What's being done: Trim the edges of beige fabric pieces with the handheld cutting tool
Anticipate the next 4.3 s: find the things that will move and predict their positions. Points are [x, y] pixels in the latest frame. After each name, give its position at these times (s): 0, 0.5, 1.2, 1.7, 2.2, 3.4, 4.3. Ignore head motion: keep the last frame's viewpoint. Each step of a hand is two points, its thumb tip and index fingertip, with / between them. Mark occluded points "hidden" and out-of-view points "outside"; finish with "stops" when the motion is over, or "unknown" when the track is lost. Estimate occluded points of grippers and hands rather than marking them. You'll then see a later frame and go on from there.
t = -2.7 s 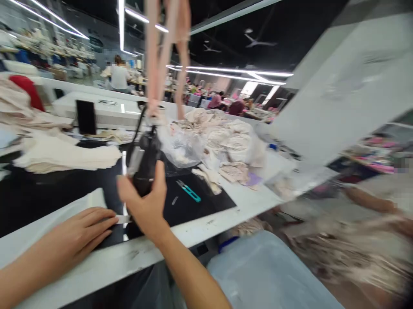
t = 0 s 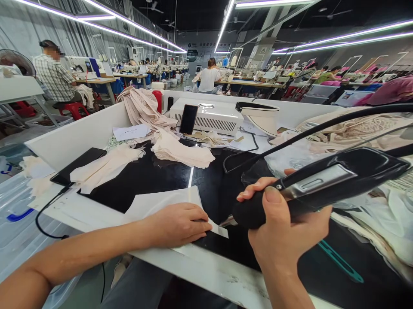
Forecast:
black handheld cutting tool: [318, 186] [324, 189] [338, 196] [333, 199] [334, 197] [277, 177] [309, 182]
beige fabric piece: [168, 204] [167, 204] [167, 203] [166, 203] [165, 202] hidden [181, 231]
right hand: [260, 177]/[280, 177] [259, 181]/[285, 179] [265, 185]/[294, 183] [265, 188]/[288, 185] [268, 186]/[293, 184] [243, 171]/[260, 175] [264, 170]/[273, 179]

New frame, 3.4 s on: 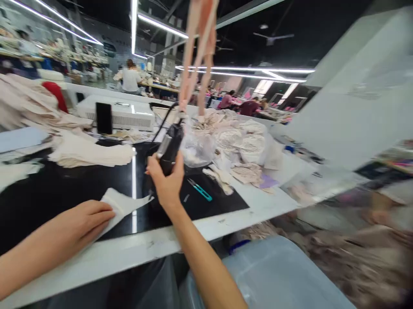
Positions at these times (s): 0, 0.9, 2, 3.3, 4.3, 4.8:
black handheld cutting tool: [167, 154] [176, 153] [171, 155] [172, 158] [169, 161] [155, 163]
beige fabric piece: hidden [114, 231] [112, 232] [112, 234] [113, 234] [99, 244]
right hand: [146, 156]/[160, 156] [153, 151]/[165, 156] [146, 158]/[157, 159] [147, 162]/[158, 161] [144, 166]/[159, 159] [128, 171]/[145, 166]

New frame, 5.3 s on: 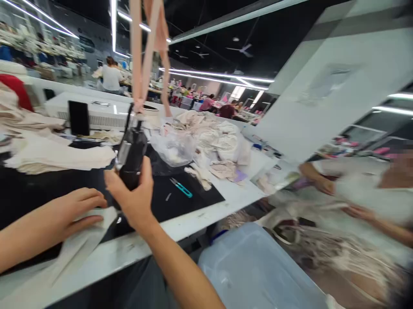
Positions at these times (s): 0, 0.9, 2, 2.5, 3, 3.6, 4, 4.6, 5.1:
black handheld cutting tool: [131, 159] [146, 150] hidden [132, 141] [132, 142] [135, 145] [139, 145] [137, 145] [133, 146]
beige fabric piece: [79, 249] [85, 241] [92, 243] [94, 245] [94, 246] [91, 247] [89, 245] [83, 250] [82, 252]
right hand: [101, 171]/[124, 167] [106, 159]/[131, 153] unknown

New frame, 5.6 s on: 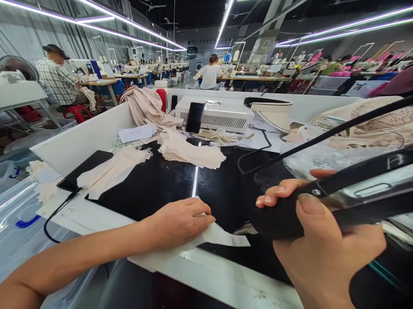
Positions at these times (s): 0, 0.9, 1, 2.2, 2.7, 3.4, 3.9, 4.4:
black handheld cutting tool: [352, 194] [361, 193] [353, 192] [302, 176] [308, 167] [312, 146] stops
beige fabric piece: [186, 243] [183, 218] [183, 218] [186, 215] [192, 236] [194, 233] [193, 155] [189, 151]
left hand: [204, 224]/[211, 223] [206, 236]/[216, 238] [206, 237]/[216, 238] [211, 236]/[216, 236] [211, 219]/[210, 217] [210, 191]/[215, 185] [174, 139]/[176, 136] [179, 139]/[175, 139]
right hand: [284, 179]/[308, 173] [277, 182]/[294, 173] [273, 182]/[289, 172] [249, 170]/[263, 166] [262, 175]/[277, 167] [194, 207]/[199, 218] [195, 154]/[196, 158] [203, 147]/[209, 144]

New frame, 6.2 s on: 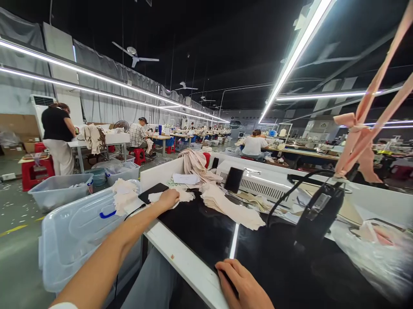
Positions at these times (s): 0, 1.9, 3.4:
beige fabric piece: hidden [231, 275] [225, 254]
right hand: [221, 269]/[212, 268] [206, 268]/[219, 288] [273, 275]/[241, 250]

